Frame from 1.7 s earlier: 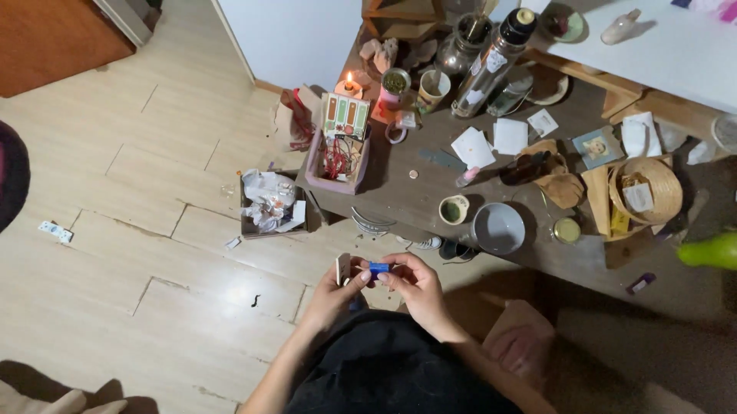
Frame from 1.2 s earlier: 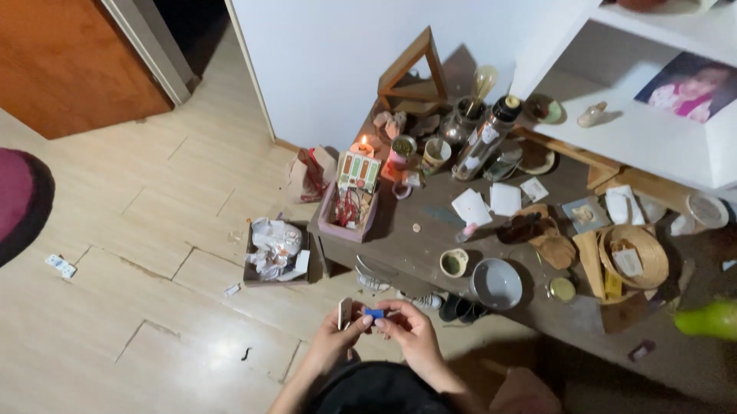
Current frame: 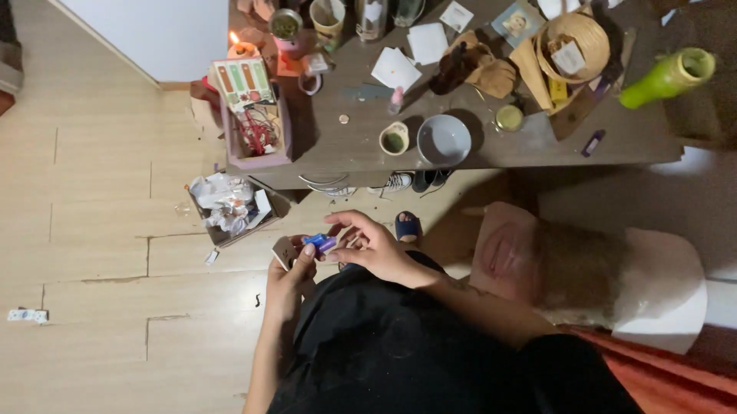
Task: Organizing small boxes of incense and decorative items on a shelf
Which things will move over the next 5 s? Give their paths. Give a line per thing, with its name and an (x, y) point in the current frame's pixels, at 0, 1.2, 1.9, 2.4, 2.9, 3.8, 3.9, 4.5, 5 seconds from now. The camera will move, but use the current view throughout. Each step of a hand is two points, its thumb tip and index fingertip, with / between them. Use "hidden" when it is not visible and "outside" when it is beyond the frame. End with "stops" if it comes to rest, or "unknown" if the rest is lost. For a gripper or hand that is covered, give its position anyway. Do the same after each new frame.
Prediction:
small blue and purple items: (319, 243) (385, 252) (472, 332) (525, 393) (537, 395) (543, 218) (583, 156) outside hidden
flat beige cardboard packet: (286, 255) (350, 257) (443, 341) (489, 395) (503, 398) (437, 246) (430, 215) (405, 150) (455, 126)
left hand: (310, 244)/(309, 241) (376, 253)/(373, 246) (470, 337)/(462, 328) (519, 396)/(513, 384) (533, 402)/(528, 390) (463, 241)/(461, 236) (454, 212)/(452, 209) (426, 143)/(426, 145) (471, 113)/(468, 117)
right hand: (327, 256)/(327, 218) (394, 263)/(398, 236) (500, 352)/(499, 322) (536, 409)/(530, 390) (545, 408)/(540, 390) (550, 225)/(545, 208) (588, 168)/(587, 149) outside outside

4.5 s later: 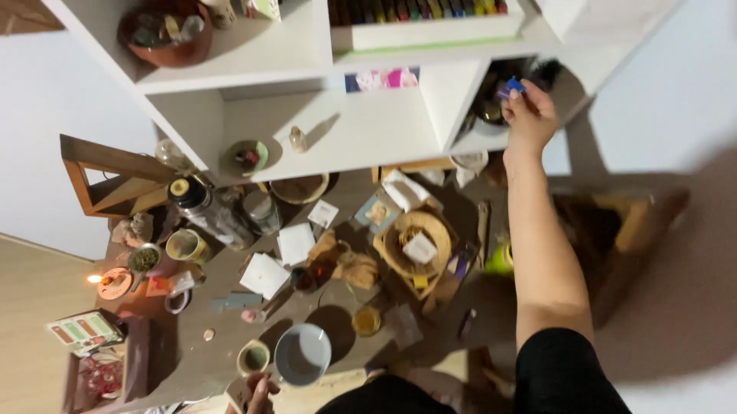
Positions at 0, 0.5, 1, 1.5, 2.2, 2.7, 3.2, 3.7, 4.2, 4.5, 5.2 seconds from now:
flat beige cardboard packet: (238, 394) (255, 393) (257, 381) (232, 410) outside outside outside outside outside (254, 399) (248, 399)
round wicker basket with beads and card: (418, 243) (418, 243) (418, 243) (418, 243) (392, 234) (168, 396) (173, 361) stops
yellow incense box: (420, 281) (420, 281) (420, 281) (420, 281) (420, 281) (420, 281) (420, 281) (420, 281) (420, 249) (373, 276) (277, 348)
purple incense box: hidden hidden hidden hidden hidden (409, 259) (409, 259) (421, 248) (427, 239) (375, 261) (300, 295)
left hand: (264, 380)/(269, 377) (275, 372)/(280, 370) (268, 360)/(274, 357) (244, 396)/(240, 381) outside outside outside outside outside/(249, 413) (277, 380)/(283, 363) (230, 364)/(272, 352)
right hand: (515, 91)/(523, 83) (495, 29)/(499, 23) (523, 55)/(531, 56) (451, 239)/(462, 233) (419, 253)/(421, 245) (191, 405)/(201, 387) (217, 413)/(214, 411) (408, 269)/(434, 248) (410, 260)/(432, 237) (367, 301)/(385, 256) (314, 336)/(322, 302)

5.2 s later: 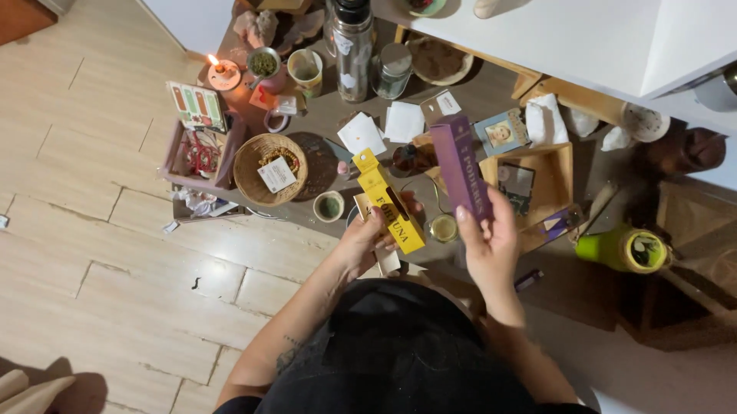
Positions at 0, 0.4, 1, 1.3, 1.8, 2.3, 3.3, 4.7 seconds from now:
flat beige cardboard packet: (378, 236) (374, 243) (383, 259) (385, 262) (389, 230) (348, 252) (353, 261) (352, 255)
yellow incense box: (389, 207) (351, 186) (399, 192) (403, 195) (426, 194) (641, 86) (653, 78) (649, 125)
purple incense box: (462, 168) (388, 215) (384, 218) (386, 220) (416, 211) (656, 77) (668, 68) (664, 131)
left hand: (381, 197)/(408, 208) (375, 220)/(402, 188) (384, 225)/(390, 212) (382, 237)/(387, 223) (413, 232)/(405, 219) (373, 255)/(375, 223) (376, 256)/(378, 238) (379, 251)/(376, 243)
right hand: (456, 214)/(478, 187) (393, 245)/(416, 225) (395, 266)/(430, 214) (399, 267)/(441, 214) (423, 253)/(448, 209) (652, 99)/(634, 109) (674, 88)/(646, 103) (648, 166)/(639, 162)

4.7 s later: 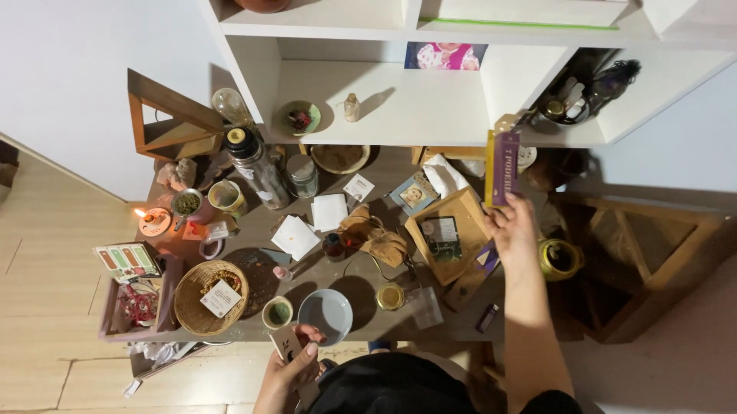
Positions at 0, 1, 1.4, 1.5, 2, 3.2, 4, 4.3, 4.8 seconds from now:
flat beige cardboard packet: (293, 356) (269, 381) (249, 401) (248, 401) (241, 406) (246, 350) (268, 351) (269, 357) (278, 356)
yellow incense box: (491, 168) (373, 32) (364, 21) (361, 23) (365, 18) (240, 302) (282, 336) (289, 345) (296, 334)
purple incense box: (507, 167) (383, 18) (371, 2) (368, 5) outside (258, 281) (310, 335) (313, 354) (319, 348)
left hand: (317, 344)/(315, 336) (293, 366)/(290, 357) (271, 382)/(269, 371) (269, 383)/(267, 372) (264, 386)/(263, 377) (255, 358)/(276, 307) (311, 358)/(304, 330) (311, 367)/(303, 347) (316, 362)/(309, 333)
right hand: (507, 196)/(505, 193) (389, 7)/(378, 30) outside/(379, 28) outside/(375, 29) (391, 41)/outside (286, 302)/(281, 318) (316, 332)/(310, 309) (312, 330)/(309, 308) (318, 319)/(315, 295)

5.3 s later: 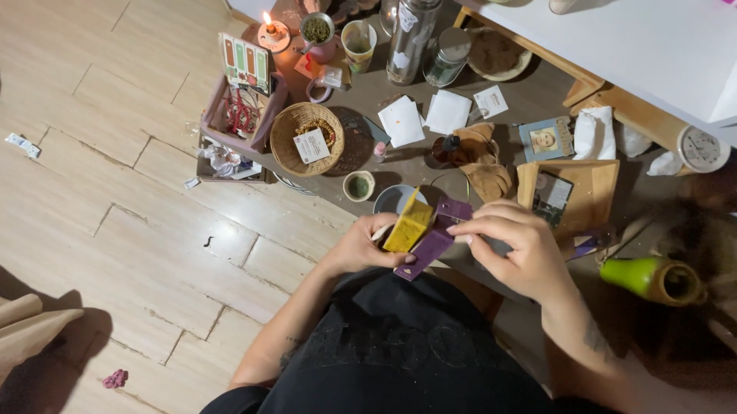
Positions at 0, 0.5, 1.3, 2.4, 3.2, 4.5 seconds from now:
flat beige cardboard packet: (381, 233) (391, 245) (375, 276) (338, 282) (348, 223) (424, 181)
yellow incense box: (408, 224) (421, 237) (409, 271) (373, 276) (374, 202) (457, 167)
purple incense box: (433, 239) (456, 234) (454, 267) (411, 286) (430, 240) (465, 170)
left hand: (413, 262)/(413, 235) (416, 267)/(413, 242) (398, 289)/(402, 262) (359, 306)/(359, 279) (387, 244)/(376, 221) (469, 215)/(476, 181)
right hand: (465, 233)/(454, 232) (448, 253)/(462, 228) (449, 283)/(453, 283) (399, 308)/(407, 280) (465, 248)/(460, 235) (492, 180)/(476, 180)

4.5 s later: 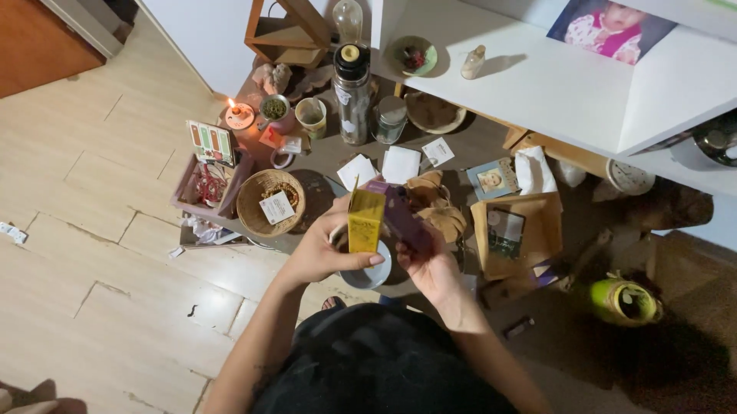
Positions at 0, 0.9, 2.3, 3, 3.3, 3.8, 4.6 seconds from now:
flat beige cardboard packet: (337, 236) (347, 291) (369, 319) (383, 316) (381, 279) (420, 245) (360, 267)
yellow incense box: (365, 221) (375, 286) (397, 315) (411, 320) (404, 274) (445, 244) (383, 259)
purple incense box: (402, 219) (393, 239) (426, 301) (440, 296) (436, 274) (641, 232) outside
left hand: (381, 262)/(382, 231) (379, 326)/(379, 293) (400, 353)/(410, 332) (403, 357)/(418, 336) (411, 314)/(416, 296) (450, 273)/(447, 252) (394, 279)/(391, 252)
right hand: (427, 225)/(413, 227) (397, 263)/(424, 220) (411, 275)/(410, 264) (445, 288)/(442, 249) (446, 320)/(440, 262) (622, 264)/(644, 253) outside

